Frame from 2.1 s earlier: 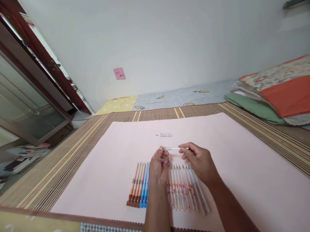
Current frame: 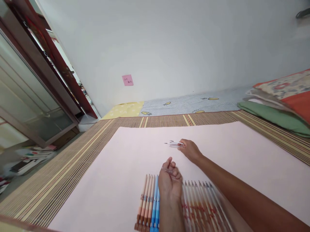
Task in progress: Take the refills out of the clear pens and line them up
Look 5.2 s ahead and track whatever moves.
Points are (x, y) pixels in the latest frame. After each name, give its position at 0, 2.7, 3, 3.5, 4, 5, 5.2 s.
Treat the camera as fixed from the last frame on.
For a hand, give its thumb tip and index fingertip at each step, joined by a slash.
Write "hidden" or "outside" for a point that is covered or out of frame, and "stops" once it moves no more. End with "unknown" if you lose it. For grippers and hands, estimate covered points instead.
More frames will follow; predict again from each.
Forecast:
white pen refill with dark tip: (178, 143) (178, 144) (178, 144) (178, 144) (181, 143) (175, 149) (175, 149)
right hand: (180, 148)/(179, 147) (182, 147)/(182, 148) (182, 146)/(182, 147) (181, 146)/(181, 147) (183, 144)/(182, 144) (182, 147)/(180, 148) (190, 148)/(188, 148)

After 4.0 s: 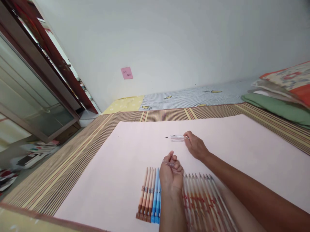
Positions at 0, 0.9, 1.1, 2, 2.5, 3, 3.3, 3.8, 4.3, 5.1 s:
white pen refill with dark tip: (182, 137) (176, 143) (176, 143) (174, 143) stops
clear pen rear barrel: (171, 165) (171, 165) (172, 165) (172, 165) (173, 165) (174, 165) (174, 165) (174, 165) (174, 164) (178, 144)
left hand: (172, 154)/(171, 153) (172, 154)/(172, 153) (172, 152)/(172, 153) (173, 154)/(173, 153) (174, 154)/(174, 153) (174, 154)/(174, 153) (174, 154)/(174, 153) (173, 154)/(173, 153) (174, 153)/(174, 157) (163, 152)/(166, 151)
right hand: (184, 138)/(183, 138) (183, 140)/(181, 141) (191, 141)/(189, 142) (184, 143)/(185, 144) (180, 142)/(185, 142) (179, 141)/(185, 142) (179, 141)/(184, 142) (180, 141)/(185, 143) (176, 166)/(174, 168) (180, 143)/(180, 144)

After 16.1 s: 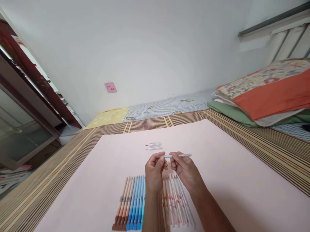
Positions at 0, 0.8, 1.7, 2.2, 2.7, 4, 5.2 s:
white pen refill with dark tip: (173, 156) (171, 156) (170, 156) (168, 156) (166, 156) (156, 154) (163, 162)
clear pen front barrel: (166, 157) (164, 157) (164, 156) (161, 157) (159, 156) (151, 158) (155, 157)
clear pen rear barrel: (183, 155) (181, 155) (181, 155) (180, 156) (179, 157) (178, 156) (159, 175)
left hand: (165, 156)/(164, 153) (163, 154)/(166, 154) (166, 155)/(164, 153) (165, 155)/(165, 157) (163, 155)/(162, 156) (148, 156)/(151, 158) (154, 154)/(154, 165)
right hand: (173, 153)/(171, 155) (172, 153)/(172, 161) (171, 154)/(171, 158) (171, 155)/(169, 157) (170, 154)/(169, 155) (169, 155)/(171, 156) (152, 176)/(162, 186)

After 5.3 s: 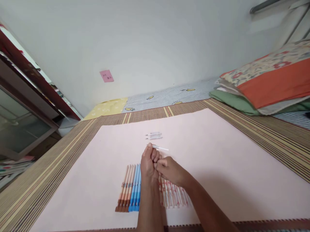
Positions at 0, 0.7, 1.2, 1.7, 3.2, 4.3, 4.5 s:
white pen refill with dark tip: (160, 148) (165, 147) (164, 144) (155, 150) (150, 150) stops
clear pen front barrel: (153, 145) (150, 146) (143, 148) (150, 145) (156, 141) (152, 142) (152, 142)
left hand: (153, 142)/(152, 154) (150, 143)/(151, 149) (141, 145)/(141, 151) (148, 142)/(150, 144) (148, 151)/(146, 146) (151, 149)/(149, 145) (152, 149)/(150, 145)
right hand: (154, 167)/(163, 174) (173, 148)/(170, 151) (172, 143)/(171, 145) (158, 150)/(158, 151) (160, 140)/(159, 141) (156, 146)/(155, 149) (161, 150)/(158, 153)

